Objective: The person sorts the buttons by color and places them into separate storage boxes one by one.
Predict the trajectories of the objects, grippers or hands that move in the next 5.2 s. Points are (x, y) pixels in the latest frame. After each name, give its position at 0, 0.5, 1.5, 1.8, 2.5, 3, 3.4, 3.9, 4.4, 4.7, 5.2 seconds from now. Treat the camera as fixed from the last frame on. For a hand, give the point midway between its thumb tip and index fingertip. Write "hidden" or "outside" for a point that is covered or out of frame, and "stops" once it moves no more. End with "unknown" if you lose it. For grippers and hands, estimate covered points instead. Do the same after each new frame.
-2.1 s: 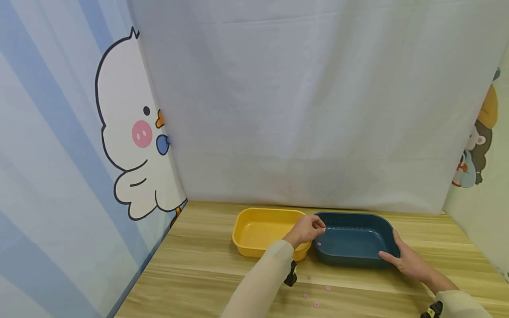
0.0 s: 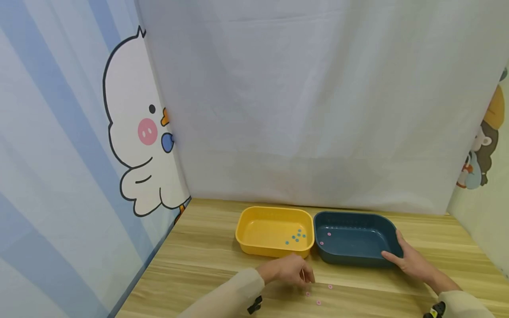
small pink button: (308, 293) (308, 293) (309, 294) (308, 294) (308, 277) (316, 257) (322, 243) (330, 233) stops
left hand: (303, 278) (303, 286) (302, 288) (301, 287) (303, 270) (309, 251) (315, 238) (324, 229) stops

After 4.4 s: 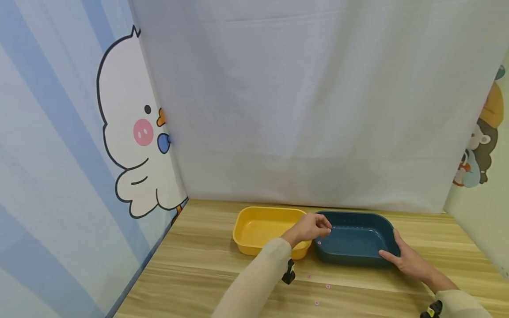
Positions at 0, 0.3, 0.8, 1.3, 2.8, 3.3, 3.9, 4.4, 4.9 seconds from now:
small pink button: (329, 231) (328, 229) (330, 232) (331, 232) (326, 243) stops
left hand: (323, 226) (321, 225) (324, 228) (325, 228) (308, 259) (305, 269) (303, 271) stops

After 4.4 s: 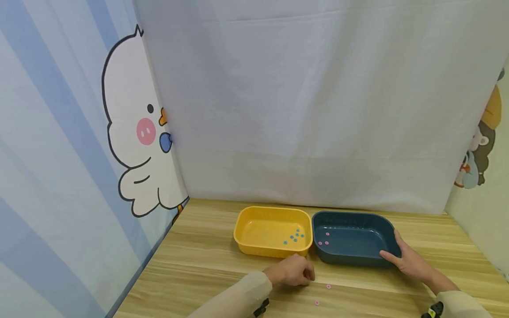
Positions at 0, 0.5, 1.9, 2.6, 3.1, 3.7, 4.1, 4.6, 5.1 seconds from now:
small pink button: (309, 280) (311, 281) (318, 268) (327, 243) (329, 234) (330, 229) (327, 228) (326, 227) (323, 226)
left hand: (304, 275) (305, 275) (312, 262) (320, 238) (322, 230) (324, 225) (322, 223) (320, 223) (317, 221)

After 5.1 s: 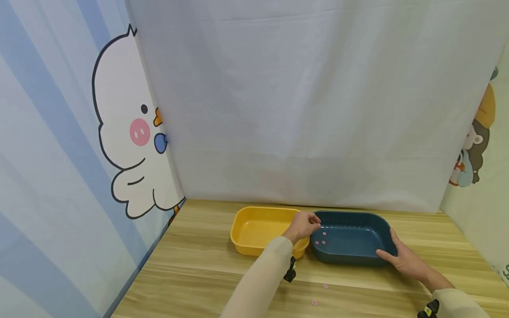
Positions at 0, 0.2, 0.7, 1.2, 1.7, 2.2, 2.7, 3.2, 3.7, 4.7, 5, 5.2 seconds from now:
small pink button: (320, 225) (319, 224) (316, 237) stops
small pink button: (314, 303) (314, 303) (314, 303) (314, 303) (314, 303) (314, 303) (314, 303) (315, 302) (316, 302) (312, 277) (315, 267) (321, 262)
left hand: (313, 221) (313, 220) (311, 220) (316, 243) (309, 272) (309, 286) (306, 288) (309, 294) (308, 294) (305, 271) (309, 262) (313, 257)

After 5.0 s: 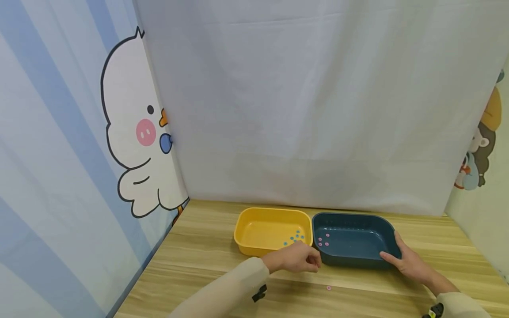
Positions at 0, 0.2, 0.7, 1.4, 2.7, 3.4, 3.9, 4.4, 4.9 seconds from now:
small pink button: (318, 269) (325, 263) (333, 251) (340, 241) (341, 235) (339, 233) (337, 244) stops
left hand: (312, 263) (317, 258) (327, 247) (333, 237) (333, 231) (332, 227) (331, 229) (328, 246) (322, 269)

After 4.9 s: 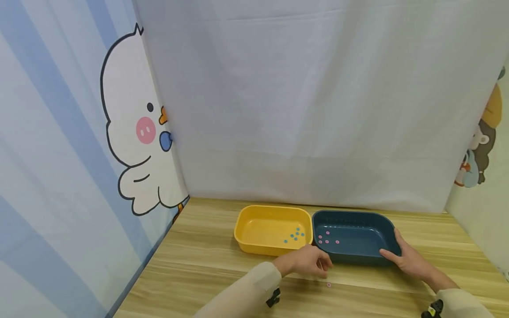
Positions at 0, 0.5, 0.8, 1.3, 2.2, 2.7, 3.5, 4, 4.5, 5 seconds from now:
small pink button: (328, 285) (328, 285) (328, 285) (329, 286) (326, 286) (325, 272) (337, 241) (342, 234) (339, 231) (336, 230)
left hand: (322, 266) (320, 279) (321, 280) (321, 280) (318, 278) (317, 266) (331, 237) (334, 230) (332, 227) (330, 226)

